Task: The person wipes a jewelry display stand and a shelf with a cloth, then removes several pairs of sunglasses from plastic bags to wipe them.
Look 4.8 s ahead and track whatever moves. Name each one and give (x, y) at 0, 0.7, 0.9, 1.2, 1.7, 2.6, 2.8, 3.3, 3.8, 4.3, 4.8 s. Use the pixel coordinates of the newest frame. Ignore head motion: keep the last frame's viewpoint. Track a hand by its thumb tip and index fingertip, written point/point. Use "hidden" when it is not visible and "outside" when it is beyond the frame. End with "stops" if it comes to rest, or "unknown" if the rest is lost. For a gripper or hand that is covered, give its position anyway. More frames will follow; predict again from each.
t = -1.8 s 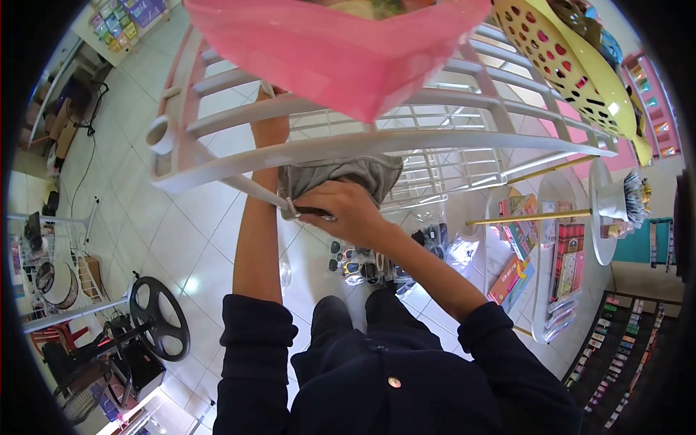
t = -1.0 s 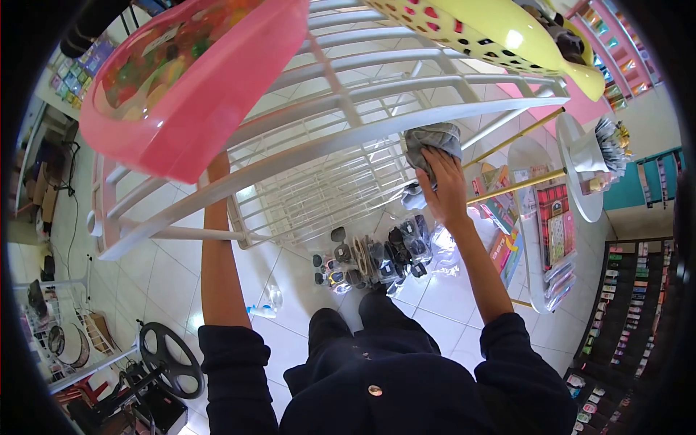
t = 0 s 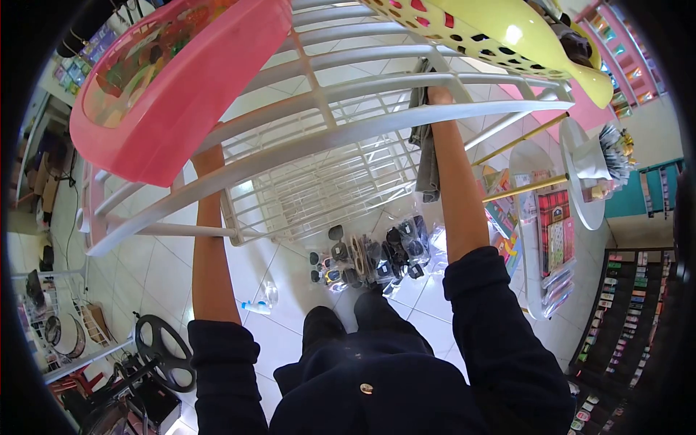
grey cleaning cloth: (425, 136) (415, 121) (414, 128) (404, 106) (400, 206) (474, 313) (444, 308) (414, 321) (389, 321) (388, 315) (379, 350)
black sunglasses: (337, 241) (337, 241) (337, 241) (337, 241) (337, 241) (337, 241) (337, 241) (337, 241) (337, 237) (341, 271) (331, 311)
clear plastic bag: (337, 244) (337, 244) (337, 244) (337, 244) (337, 244) (337, 244) (337, 244) (337, 244) (337, 238) (343, 274) (339, 316)
left hand: (212, 127)/(207, 127) (217, 124)/(214, 124) (217, 125)/(213, 124) (211, 126)/(213, 123) (211, 126)/(214, 123) (216, 116)/(216, 112) (202, 128)/(197, 116) (323, 279)/(318, 272) (348, 243)/(327, 237) (349, 278)/(342, 257) (328, 308)/(331, 294)
right hand: (426, 65)/(426, 60) (419, 64)/(427, 57) (409, 78)/(420, 65) (375, 108)/(383, 84) (427, 182)/(403, 173) (490, 306)/(473, 291) (461, 290)/(446, 279) (433, 314)/(417, 305) (402, 305)/(393, 304) (407, 305)/(392, 300) (376, 342)/(373, 329)

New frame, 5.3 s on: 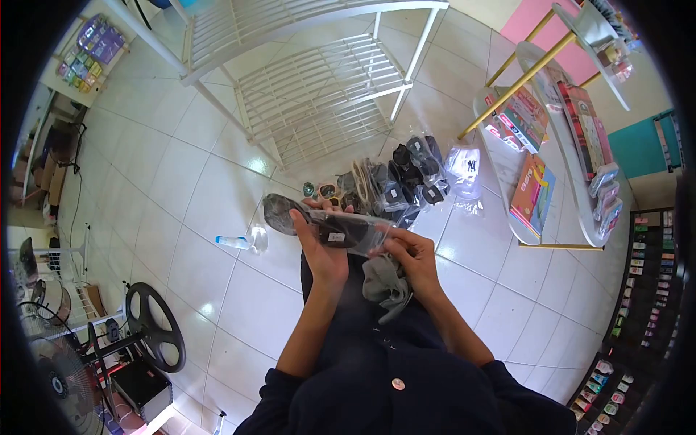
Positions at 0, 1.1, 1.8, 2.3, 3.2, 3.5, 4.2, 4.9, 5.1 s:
grey cleaning cloth: (386, 284) (423, 292) (445, 289) (393, 252) (391, 249) (394, 251) (399, 275) (425, 246) (398, 239)
black sunglasses: (315, 223) (401, 262) (393, 303) (373, 283) (377, 270) (378, 268) (385, 251) (367, 239) (369, 240)
clear plastic bag: (326, 226) (337, 256) (346, 234) stops
left hand: (288, 214)/(316, 206) (292, 239)/(298, 239) (383, 280)/(395, 275) (368, 266)/(380, 261) (377, 263)/(385, 245) (379, 259)/(386, 250) (380, 250)/(376, 235) (379, 252)/(369, 251) (385, 260)/(377, 256)
right hand: (383, 243)/(377, 232) (420, 263)/(420, 261) (425, 281)/(423, 272) (406, 250)/(407, 233) (396, 265)/(385, 246) (401, 266)/(389, 252) (415, 244)/(400, 235) (457, 226)/(444, 213) (408, 249)/(398, 233)

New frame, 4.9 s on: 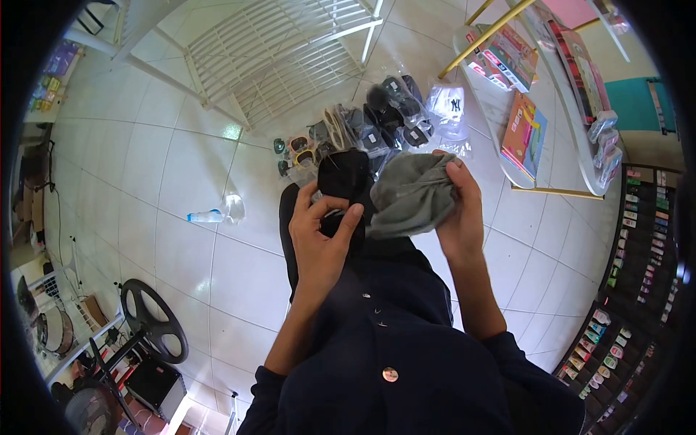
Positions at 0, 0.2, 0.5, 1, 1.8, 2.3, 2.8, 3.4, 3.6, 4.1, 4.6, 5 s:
grey cleaning cloth: (412, 196) (378, 190) (368, 180) (365, 208) (399, 244) (379, 247) (430, 214) (427, 238) (425, 238) (421, 236) (417, 227) (417, 245)
black sunglasses: (340, 194) (343, 194) (348, 205) (339, 184) (332, 187) (355, 192) (378, 254) (394, 206) (395, 205) (391, 203) (384, 192) (381, 210)
clear plastic bag: (304, 176) (304, 176) (304, 176) (304, 176) (304, 176) (304, 176) (304, 176) (310, 180) (310, 177) (312, 180) (325, 183) (319, 210)
left hand: (357, 208)/(345, 207) (365, 216)/(356, 212) (378, 226)/(369, 215) (329, 193)/(325, 158) (286, 181)/(305, 143) (324, 187)/(334, 153) (371, 210)/(396, 220) (328, 213)/(354, 177) (320, 217)/(352, 179) (303, 209)/(340, 184) (339, 211)/(337, 175) (353, 231)/(348, 193)
right hand: (449, 169)/(432, 155) (391, 201)/(376, 182) (380, 188)/(370, 173) (372, 220)/(363, 210) (414, 199)/(406, 195) (363, 216)/(379, 200) (413, 235)/(397, 185) (420, 210)/(421, 215) (419, 210)/(420, 216) (415, 206)/(418, 214) (412, 191)/(415, 201) (403, 209)/(408, 220)

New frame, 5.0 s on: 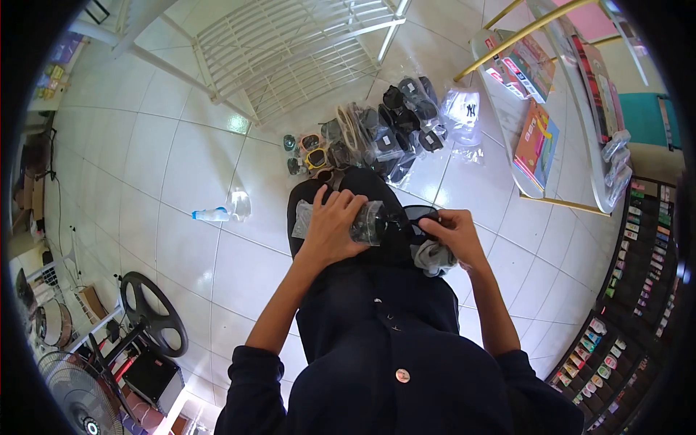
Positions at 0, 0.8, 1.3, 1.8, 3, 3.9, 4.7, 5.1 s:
grey cleaning cloth: (433, 258) (419, 260) (410, 213) (452, 244) (388, 39) outside outside (475, 6)
black sunglasses: (398, 221) (390, 242) (388, 213) (366, 209) outside hidden hidden hidden
clear plastic bag: (339, 222) (393, 251) (394, 212) (380, 205) outside hidden hidden hidden
left hand: (367, 240)/(364, 200) (405, 255)/(404, 217) (378, 189)/(387, 174) (370, 148)/(387, 150) (315, 169)/(302, 148) (310, 185)/(300, 166) (312, 185)/(303, 167) (312, 194)/(305, 180)
right hand: (421, 221)/(425, 231) (404, 233)/(402, 227) (422, 177)/(425, 176) (437, 201)/(441, 180) outside unknown

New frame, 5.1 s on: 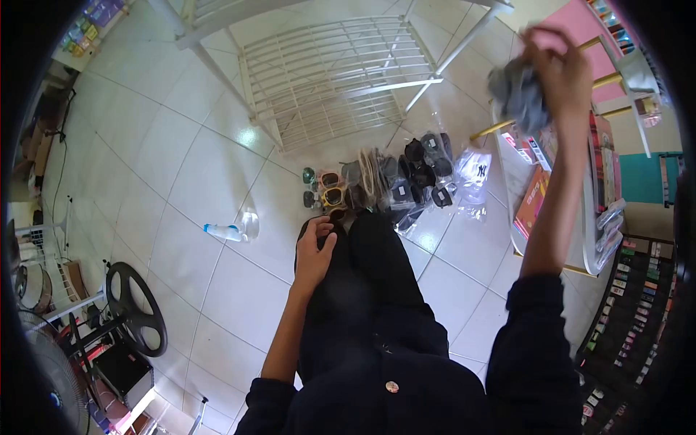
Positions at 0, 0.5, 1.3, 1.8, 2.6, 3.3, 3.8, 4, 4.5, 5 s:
grey cleaning cloth: (519, 95) (390, 224) (410, 306) (397, 325) (410, 320) (418, 318) (442, 302) (492, 294) (463, 317) (446, 284)
cream-framed sunglasses: (367, 172) (367, 171) (354, 244) (360, 282) (396, 290) (390, 298) (418, 283) (469, 269) (426, 338) (412, 311)
clear plastic bag: (367, 172) (367, 173) (367, 251) (372, 286) (400, 290) (393, 300) (379, 289) (366, 290) (365, 323) (365, 323)
left hand: (333, 235)/(327, 219) (345, 222)/(341, 210) (315, 217)/(341, 221) (309, 262)/(345, 262) (395, 301)/(395, 270) (397, 303)/(395, 280) (366, 295)/(370, 278) (359, 301)/(363, 271) (413, 318)/(421, 323) (404, 296)/(415, 290)
right hand: (517, 44)/(525, 36) (367, 200)/(375, 196) (403, 270)/(407, 259) (401, 296)/(404, 282) (402, 291)/(403, 290) (408, 297)/(407, 286) (453, 276)/(452, 272) (499, 272)/(498, 267) (462, 299)/(459, 294) (475, 276)/(473, 257)

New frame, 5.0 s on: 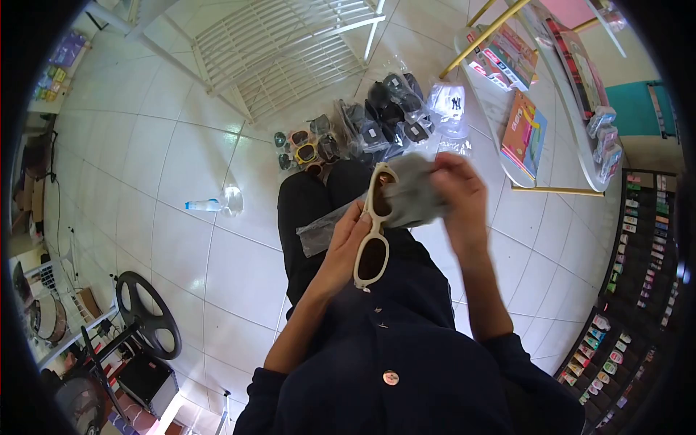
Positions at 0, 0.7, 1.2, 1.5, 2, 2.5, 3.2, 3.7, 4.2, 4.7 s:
grey cleaning cloth: (411, 191) (360, 208) (362, 222) (355, 179) (361, 179) (364, 170) (368, 200) (366, 209) (365, 206) (364, 204)
cream-framed sunglasses: (376, 226) (347, 202) (344, 190) (358, 197) (357, 198) (359, 202) (337, 196) (332, 198) (319, 195) (309, 197)
left hand: (369, 215)/(383, 210) (330, 195)/(333, 176) (338, 189)/(330, 163) (341, 190)/(349, 168) (353, 187)/(360, 176) (349, 189)/(361, 173) (331, 174)/(339, 172) (332, 173)/(336, 160) (266, 186)/(287, 164) (239, 207)/(277, 175)
right hand: (442, 174)/(436, 156) (368, 241)/(359, 227) (362, 260)/(350, 245) (362, 219)/(352, 178) (364, 216)/(361, 172) (370, 199)/(368, 163) (362, 201)/(361, 177) (348, 229)/(351, 200) (360, 246)/(350, 214) (358, 245)/(344, 208)

